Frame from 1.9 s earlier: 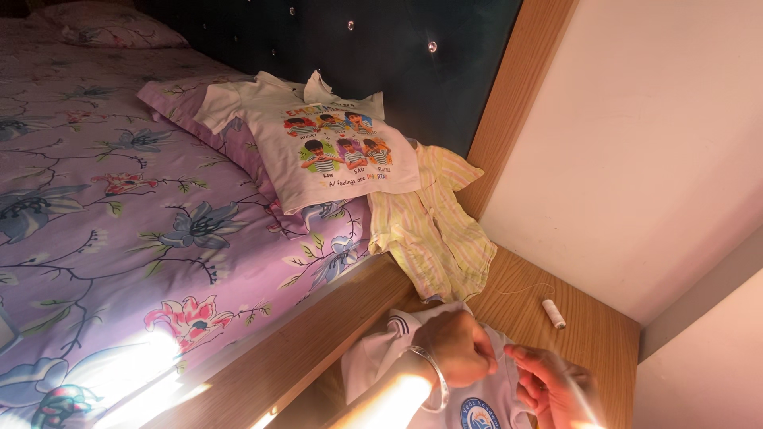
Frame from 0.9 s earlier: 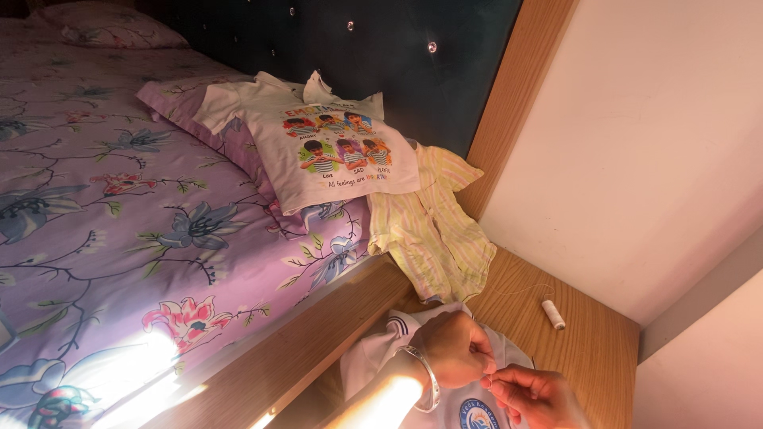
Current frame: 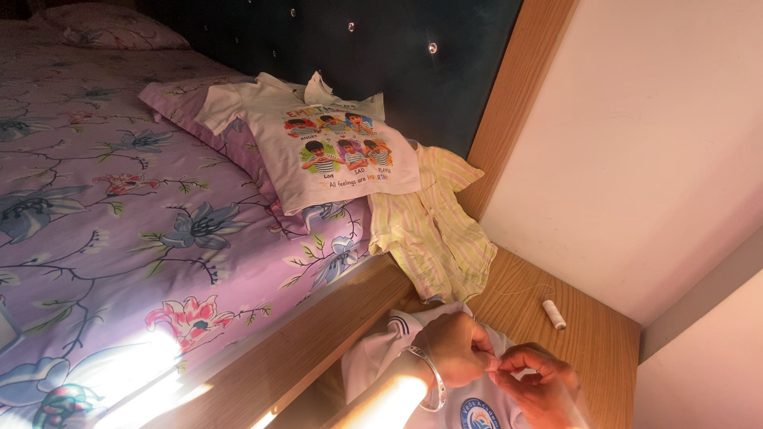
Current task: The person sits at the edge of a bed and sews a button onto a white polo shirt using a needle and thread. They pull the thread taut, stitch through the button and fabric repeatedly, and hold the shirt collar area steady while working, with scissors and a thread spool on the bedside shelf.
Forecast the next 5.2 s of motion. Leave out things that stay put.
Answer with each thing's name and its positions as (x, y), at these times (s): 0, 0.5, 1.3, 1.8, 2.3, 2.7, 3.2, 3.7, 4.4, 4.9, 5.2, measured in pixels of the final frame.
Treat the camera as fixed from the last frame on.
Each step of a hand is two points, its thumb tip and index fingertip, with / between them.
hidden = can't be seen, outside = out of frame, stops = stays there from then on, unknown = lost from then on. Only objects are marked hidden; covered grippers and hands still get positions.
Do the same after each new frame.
sewing needle with white thread: (495, 366) (494, 372) (491, 361) (488, 331) (497, 330) (531, 305) (540, 311) (454, 314) (453, 311) stops
left hand: (492, 363)/(487, 363) (488, 361)/(487, 359) (476, 347)/(472, 347) (482, 336)/(481, 339) (472, 324)/(470, 329) (445, 299)/(445, 302) (411, 311)/(404, 307) (438, 310)/(438, 305) (433, 309)/(435, 307) (446, 319)/(446, 321) (449, 318)/(445, 315)
right hand: (495, 373)/(502, 373) (492, 378)/(497, 372) (511, 375)/(502, 372) (496, 337)/(491, 332) (523, 341)/(521, 337) (632, 316)/(627, 315) (702, 318)/(696, 318) (511, 330)/(512, 313) (512, 365)/(523, 371) (483, 317)/(476, 302) (454, 315)/(451, 306)

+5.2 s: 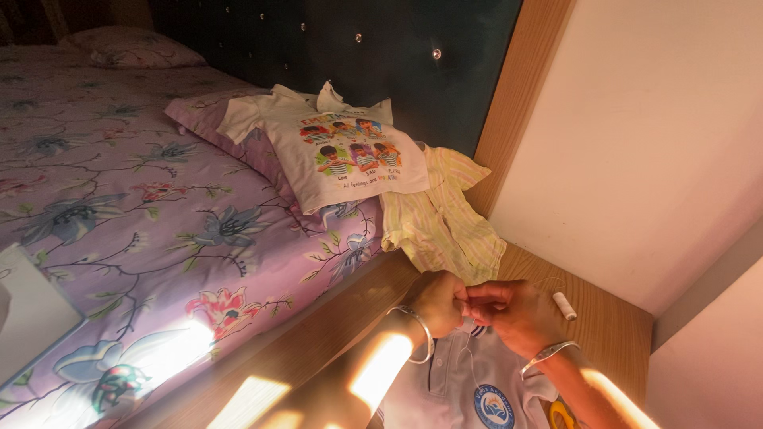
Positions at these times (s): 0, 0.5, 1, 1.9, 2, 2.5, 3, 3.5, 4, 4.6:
white polo shirt with blue trim: (463, 384) (463, 363) (467, 355) (451, 360) (456, 356) (539, 358) (679, 328) (742, 302) (648, 390) (517, 384)
sewing needle with white thread: (466, 300) (476, 357) (538, 332) (487, 330) hidden hidden hidden hidden (614, 319) (515, 328)
left hand: (464, 309)/(461, 307) (448, 302)/(459, 291) (433, 340)/(435, 326) (461, 329)/(457, 318) (469, 323)/(464, 311) (542, 280)/(542, 271) (560, 205)/(557, 195) (575, 170)/(567, 167) (537, 314)/(524, 303) (503, 333)/(500, 333)
right hand: (469, 307)/(467, 299) (482, 339)/(482, 342) (545, 341)/(548, 347) (499, 330)/(492, 324) (512, 328)/(507, 320) (553, 299)/(531, 285) (570, 300)/(553, 302) (749, 266)/(738, 257) (636, 328)/(637, 319) (517, 338)/(513, 327)

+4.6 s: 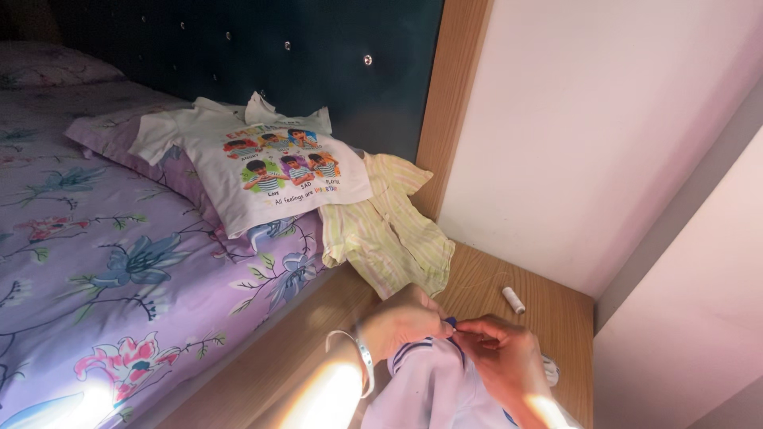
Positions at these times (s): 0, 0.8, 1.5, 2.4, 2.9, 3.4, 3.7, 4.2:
white polo shirt with blue trim: (439, 391) (429, 391) (426, 407) (421, 379) (430, 370) (417, 374) stops
sewing needle with white thread: (458, 328) (439, 332) (433, 327) (433, 325) (433, 326) (433, 327) (438, 333) (441, 335)
left hand: (447, 334)/(444, 334) (435, 325)/(436, 327) (432, 333)/(430, 333) (421, 328)/(422, 323) (420, 330)/(420, 323) (420, 334)/(419, 326) (421, 338)/(422, 332) (425, 338)/(426, 331)
right hand: (460, 337)/(456, 327) (444, 330)/(444, 335) (441, 329)/(442, 327) (437, 331)/(435, 330) (491, 320)/(485, 309) (441, 336)/(431, 333) (446, 343)/(436, 337) (446, 350)/(440, 338)

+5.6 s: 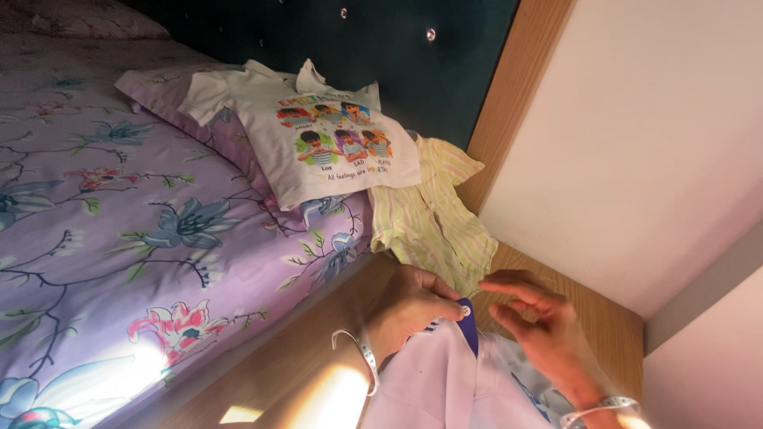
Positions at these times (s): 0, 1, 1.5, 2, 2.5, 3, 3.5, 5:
white polo shirt with blue trim: (459, 384) (469, 361) (467, 361) (464, 359) (444, 360) (444, 365) stops
sewing needle with white thread: (467, 310) (651, 229) (648, 310) (682, 327) (460, 322) (449, 325) stops
left hand: (460, 315)/(454, 305) (447, 317)/(440, 310) (440, 315)/(433, 307) (436, 317)/(431, 309) (437, 318)/(434, 307) (436, 321)/(434, 310) stops
right hand: (490, 308)/(480, 292) (751, 153)/(732, 166) (733, 257)/(727, 256) (732, 286)/(719, 278) (470, 327)/(469, 322) (454, 332)/(454, 324) (454, 333)/(451, 331) (451, 331)/(451, 334)

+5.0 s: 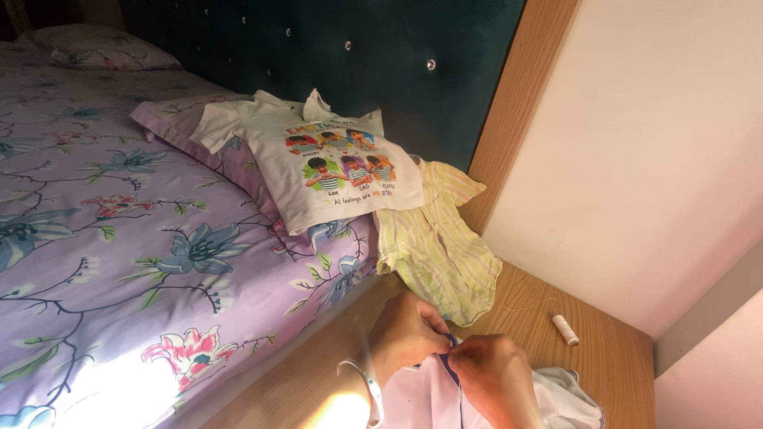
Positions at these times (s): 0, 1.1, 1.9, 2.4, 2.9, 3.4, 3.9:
white polo shirt with blue trim: (447, 397) (454, 401) (466, 388) (456, 403) (469, 393) (464, 382) (453, 381)
sewing needle with white thread: (451, 350) (455, 348) (466, 333) (464, 332) (540, 275) (515, 310) (464, 320)
left hand: (446, 345)/(440, 338) (455, 345)/(455, 333) (452, 333)/(454, 330) (454, 329)/(456, 326) (455, 330)/(454, 326) (441, 334)/(443, 327) (440, 338)/(438, 331)
right hand: (455, 355)/(455, 358) (462, 348)/(467, 336) (474, 326)/(472, 328) (462, 329)/(455, 323) (561, 251)/(550, 251) (531, 279)/(525, 279) (475, 324)/(467, 316)

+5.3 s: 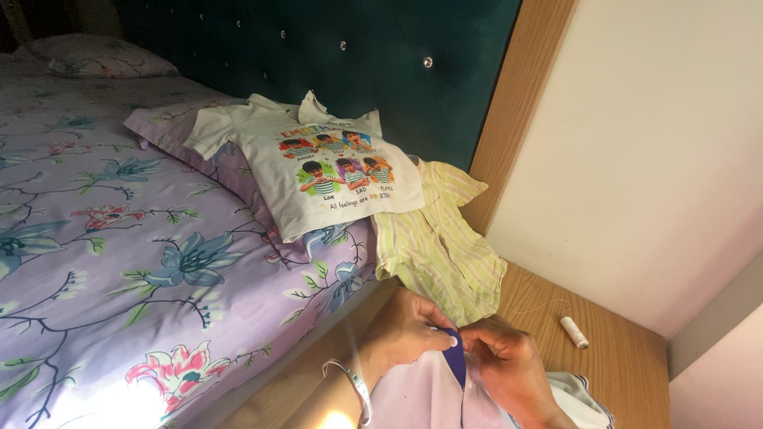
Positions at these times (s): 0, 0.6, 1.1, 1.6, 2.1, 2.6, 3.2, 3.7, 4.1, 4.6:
white polo shirt with blue trim: (453, 393) (452, 393) (455, 398) (455, 392) (457, 390) (473, 376) (456, 388) (455, 390) stops
sewing needle with white thread: (460, 337) (460, 338) (460, 338) (456, 314) (458, 303) (532, 328) (469, 342) (465, 340) (458, 338) (457, 336)
left hand: (450, 342)/(449, 336) (452, 345)/(449, 338) (453, 341)/(448, 334) (452, 317)/(448, 310) (451, 310)/(448, 305) (451, 318)/(448, 313) (450, 330)/(444, 323) (451, 330)/(447, 324) (449, 332)/(446, 324) (455, 340)/(449, 329)
right hand: (477, 349)/(462, 340) (463, 348)/(457, 343) (467, 343)/(458, 337) (471, 335)/(461, 316) (472, 304)/(470, 301) (573, 308)/(563, 306) (479, 350)/(480, 351) (471, 347)/(472, 345) (466, 344)/(465, 344) (461, 341)/(462, 352)

